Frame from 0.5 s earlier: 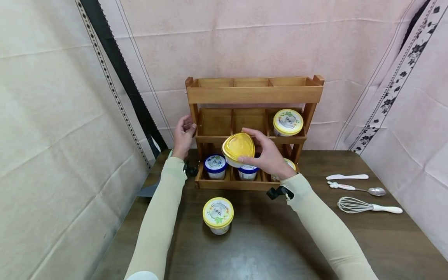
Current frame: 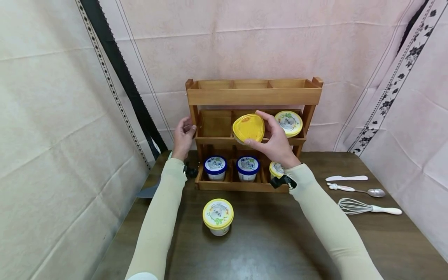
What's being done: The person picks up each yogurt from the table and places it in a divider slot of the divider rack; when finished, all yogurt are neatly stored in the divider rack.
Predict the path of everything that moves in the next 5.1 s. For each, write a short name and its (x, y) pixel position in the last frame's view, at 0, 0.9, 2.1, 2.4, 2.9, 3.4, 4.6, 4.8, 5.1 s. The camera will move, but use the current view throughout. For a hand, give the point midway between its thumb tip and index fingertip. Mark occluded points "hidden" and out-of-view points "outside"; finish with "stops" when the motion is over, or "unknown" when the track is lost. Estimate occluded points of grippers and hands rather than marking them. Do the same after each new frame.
right hand: (250, 126) (251, 116) (253, 120) (256, 126) (257, 146) (247, 165) (217, 210) stops

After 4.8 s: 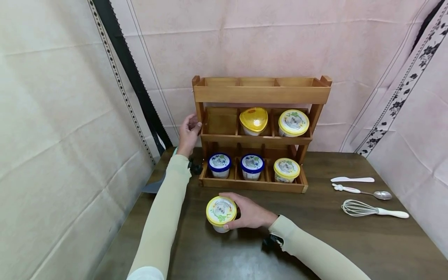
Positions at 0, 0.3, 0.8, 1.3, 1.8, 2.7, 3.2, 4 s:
round yogurt cup with yellow-rimmed lid: (221, 213) (222, 212) (225, 199) (225, 180) (223, 156) (218, 128) (216, 121) (217, 121)
right hand: (221, 210) (221, 208) (225, 196) (225, 177) (223, 153) (217, 127) (216, 119) (217, 119)

